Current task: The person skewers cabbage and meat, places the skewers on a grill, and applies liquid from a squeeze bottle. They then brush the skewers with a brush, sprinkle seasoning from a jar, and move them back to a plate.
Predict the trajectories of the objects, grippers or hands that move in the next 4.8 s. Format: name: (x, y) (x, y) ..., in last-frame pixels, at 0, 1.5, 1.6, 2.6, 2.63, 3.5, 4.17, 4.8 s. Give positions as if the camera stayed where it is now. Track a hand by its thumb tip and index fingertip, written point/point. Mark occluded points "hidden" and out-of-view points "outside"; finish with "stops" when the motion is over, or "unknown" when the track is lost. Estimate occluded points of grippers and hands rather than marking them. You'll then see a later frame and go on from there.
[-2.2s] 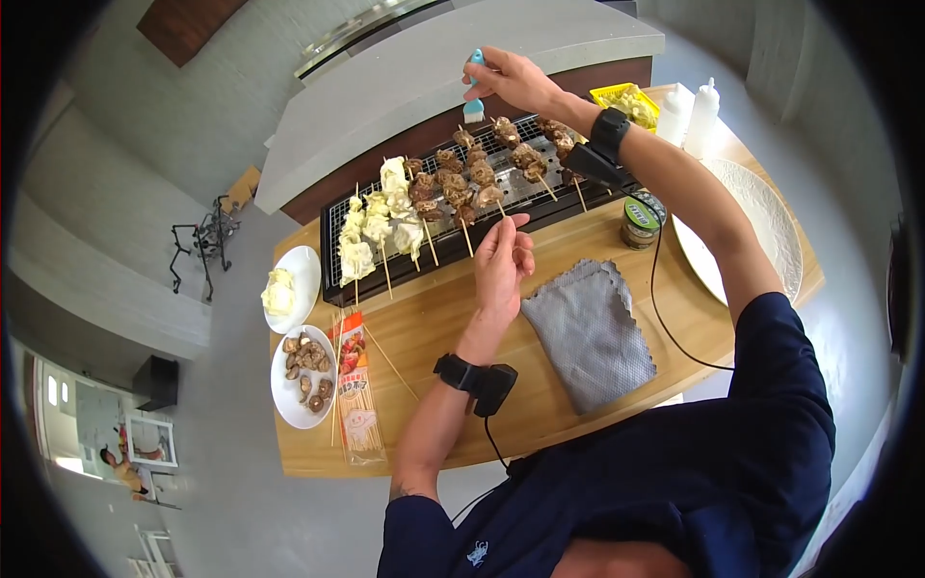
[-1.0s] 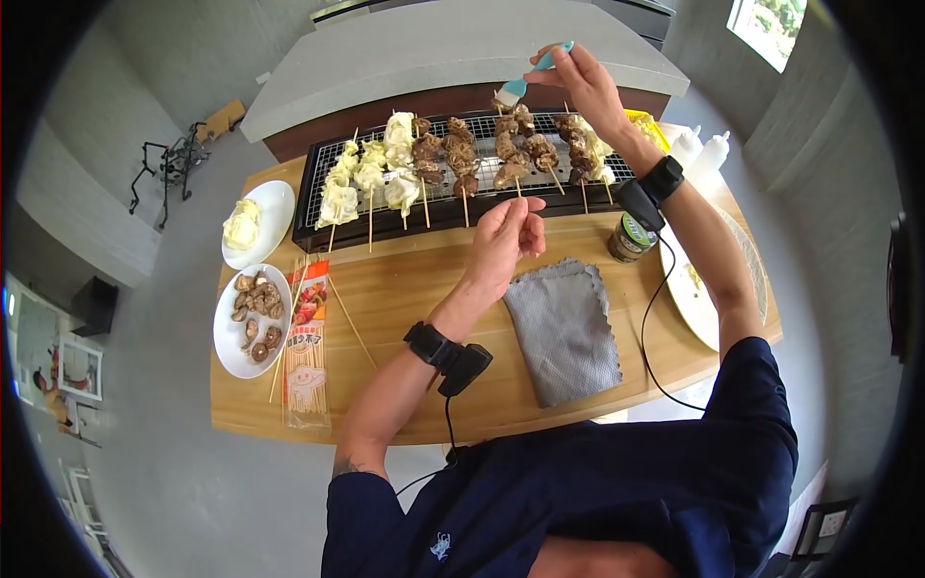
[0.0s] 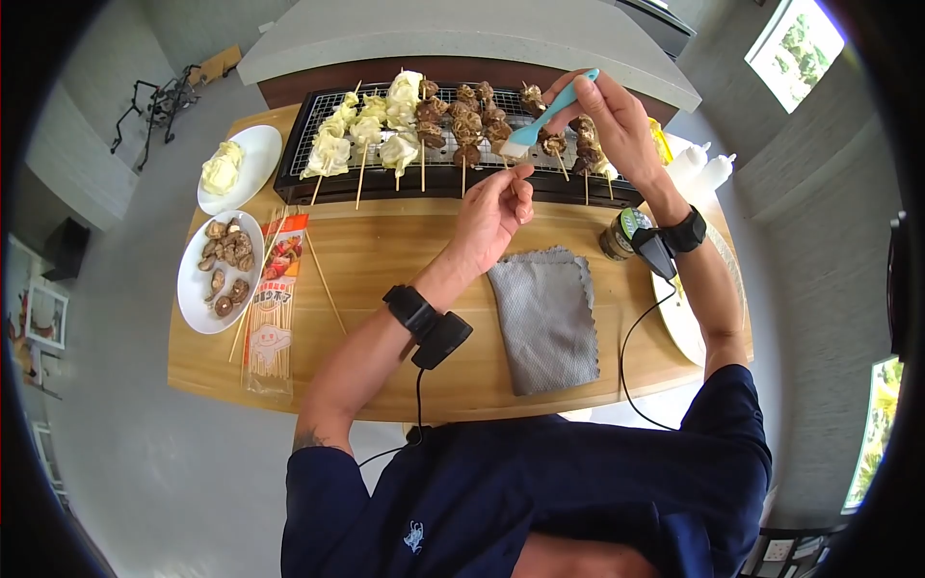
light blue basting brush: (546, 116) (604, 107) (606, 112) (595, 99) (594, 105) (618, 103) (588, 71) (627, 116)
brown mushroom skewer: (545, 124) (545, 124) (545, 124) (530, 128) (531, 131) (533, 123) (534, 125) (526, 127)
left hand: (508, 170)/(531, 171) (563, 193)/(568, 214) (568, 179)/(576, 199) (542, 174)/(551, 178) (543, 174)/(552, 179) (553, 171)/(568, 178) (552, 176)/(570, 181) (541, 166)/(567, 181)
right hand: (581, 83)/(557, 92) (636, 80)/(620, 86) (631, 80)/(616, 88) (622, 89)/(602, 91) (624, 93)/(603, 96) (664, 84)/(642, 94) (621, 59)/(601, 59) (660, 109)/(641, 106)

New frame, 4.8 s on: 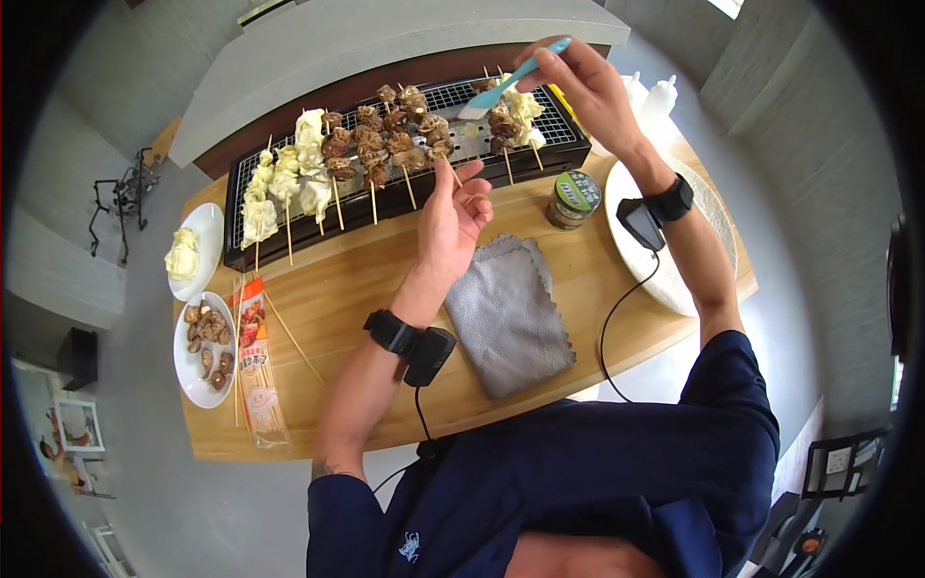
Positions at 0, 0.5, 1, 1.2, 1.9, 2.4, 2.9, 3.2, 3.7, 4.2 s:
light blue basting brush: (510, 81) (549, 102) (518, 44) (506, 49) (538, 89) (500, 41) (532, 71) (584, 82) (566, 83) (549, 64)
brown mushroom skewer: (500, 120) (500, 120) (509, 117) (496, 113) (476, 111) (478, 117) (463, 118) stops
left hand: (444, 165)/(482, 169) (514, 163)/(523, 177) (530, 177)/(536, 181) (519, 178)/(528, 178) (504, 158)/(521, 158) (504, 166)/(521, 166) (490, 159)/(508, 156) (522, 161)/(543, 181) (542, 167)/(552, 175) (528, 172)/(544, 181)
right hand: (542, 59)/(526, 63) (565, 76)/(560, 78) (527, 23)/(528, 29) (526, 36)/(516, 38) (564, 58)/(549, 68) (521, 23)/(515, 29) (561, 55)/(543, 60) (616, 65)/(595, 65) (590, 52)/(578, 64) (576, 50)/(561, 53)

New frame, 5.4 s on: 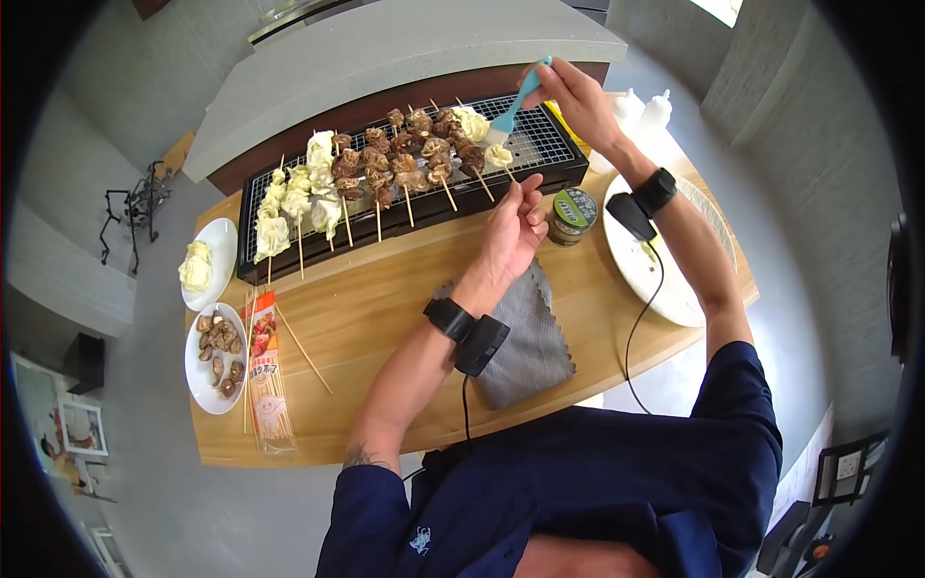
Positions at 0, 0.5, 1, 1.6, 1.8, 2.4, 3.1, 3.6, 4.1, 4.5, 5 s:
light blue basting brush: (519, 101) (505, 97) (576, 105) (662, 234) (644, 244) (627, 255) stops
seasoning jar with green lid: (571, 215) (571, 215) (571, 215) (571, 215) (571, 215) (571, 215) (577, 212) (609, 216) (607, 202) (594, 85) (509, 83)
cabbage skewer: (478, 134) (481, 133) (487, 133) (490, 131) (493, 131) stops
left hand: (515, 182)/(539, 179) (512, 182)/(531, 180) (523, 180)/(537, 177) (526, 177)/(542, 179) (530, 179)/(545, 180) (529, 178)/(546, 187) (590, 237)/(572, 195) (625, 253)/(605, 176) (605, 252)/(576, 157) (530, 190)/(543, 208) (503, 183)/(524, 183)
right hand: (543, 68)/(530, 76) (527, 82)/(515, 85) (619, 102)/(597, 96) (662, 276)/(664, 250) (638, 287)/(642, 260) (622, 297)/(629, 279) (588, 317)/(589, 312) (639, 274)/(591, 266) (649, 184)/(595, 177) (631, 72)/(598, 64) (501, 93)/(523, 54)

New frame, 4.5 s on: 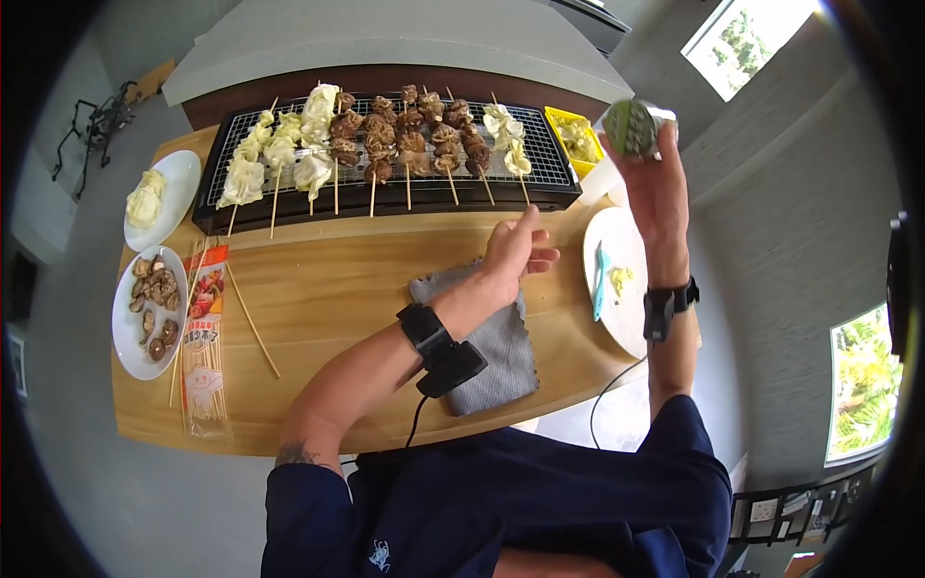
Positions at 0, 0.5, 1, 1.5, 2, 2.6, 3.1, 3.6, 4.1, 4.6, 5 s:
seasoning jar with green lid: (630, 129) (542, 98) (533, 73) (576, 70) (617, 94) (585, 104) (584, 89) (578, 119) (590, 101) (548, 72) (559, 71)
brown mushroom skewer: (470, 137) (470, 137) (470, 137) (470, 137) (470, 137) (470, 137) (470, 137) (470, 137) (492, 136) (497, 137) (508, 121)
cabbage skewer: (507, 136) (507, 136) (505, 136) (512, 135) (552, 137) (555, 146) (561, 146) (575, 153) stops
left hand: (536, 205)/(536, 224) (507, 191)/(524, 196) (518, 188)/(532, 189) (532, 192)/(540, 187) (559, 194)/(562, 193) (559, 197)/(561, 195) (563, 196)/(564, 200) (512, 179)/(524, 197) (514, 178)/(524, 180) (521, 182)/(529, 185) (527, 178)/(531, 182)
right hand: (667, 130)/(639, 112) (535, 106)/(563, 77) (516, 78)/(543, 53) (569, 73)/(587, 54) (610, 102)/(626, 76) (572, 109)/(596, 83) (575, 89)/(598, 75) (564, 128)/(586, 94) (579, 111)/(595, 86) (531, 78)/(560, 49) (551, 75)/(571, 59)

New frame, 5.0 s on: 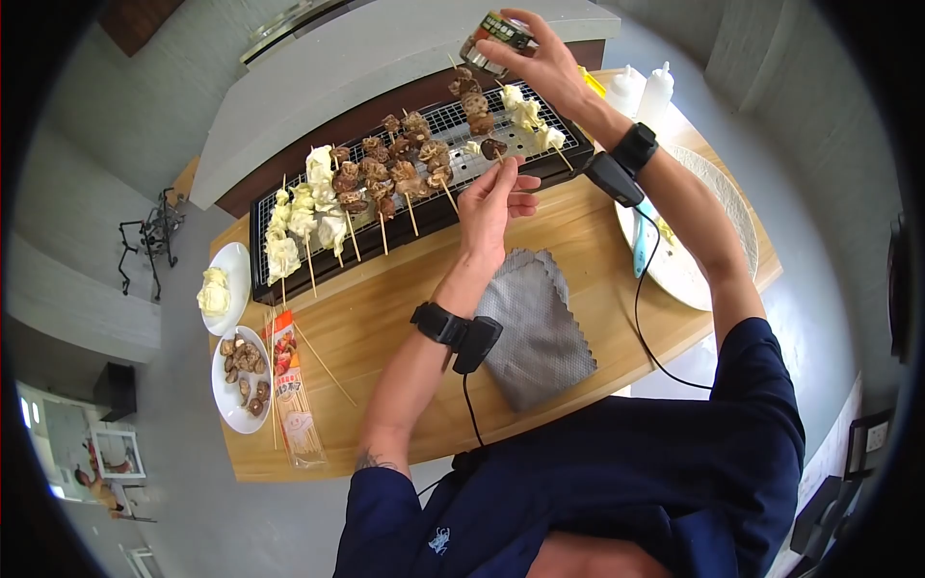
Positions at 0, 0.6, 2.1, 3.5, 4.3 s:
seasoning jar with green lid: (494, 43) (539, 43) (421, 85) (481, 98) (464, 61)
brown mushroom skewer: (431, 150) (431, 150) (431, 152) (494, 144) (481, 133)
brown mushroom skewer: (477, 113) (519, 115) (509, 133) stops
left hand: (512, 164)/(524, 163) (555, 162)/(560, 172) (443, 189)/(466, 184) (515, 171)/(527, 175) (505, 162)/(531, 179)
right hand: (481, 54)/(504, 23) (533, 50)/(548, 12) (404, 100)/(424, 60) (470, 110)/(465, 61) (450, 64)/(465, 21)

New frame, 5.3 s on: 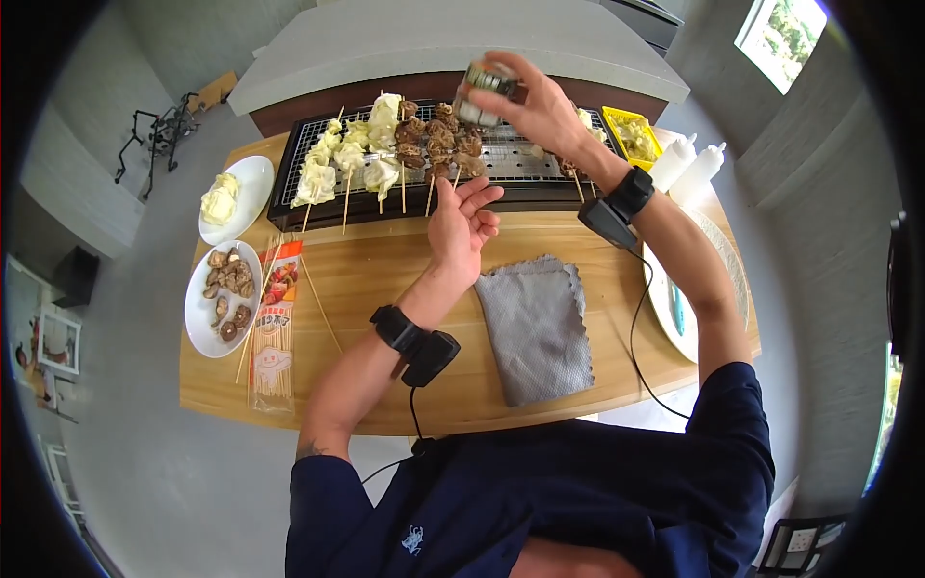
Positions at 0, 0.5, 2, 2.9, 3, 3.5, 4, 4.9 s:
seasoning jar with green lid: (487, 91) (494, 66) (536, 73) (488, 48) (477, 57) (446, 112) (477, 81) (506, 54)
brown mushroom skewer: (467, 149) (471, 139) (519, 138) (530, 148) (530, 148) (530, 148) (530, 148) hidden
brown mushroom skewer: (441, 143) (441, 143) (441, 143) (442, 148) (442, 147) (423, 168) (438, 151) (446, 138)
left hand: (444, 178)/(484, 182) (476, 178)/(499, 180) (521, 172)/(543, 202) (393, 191)/(435, 196) (393, 191)/(430, 197) (395, 190)/(422, 199) (416, 193)/(436, 196) (461, 181)/(474, 182)
right hand: (475, 101)/(491, 62) (477, 69)/(504, 39) (520, 77)/(537, 47) (478, 50)/(511, 15) (464, 63)/(498, 27) (431, 122)/(450, 73) (459, 95)/(493, 53) (491, 64)/(522, 28)

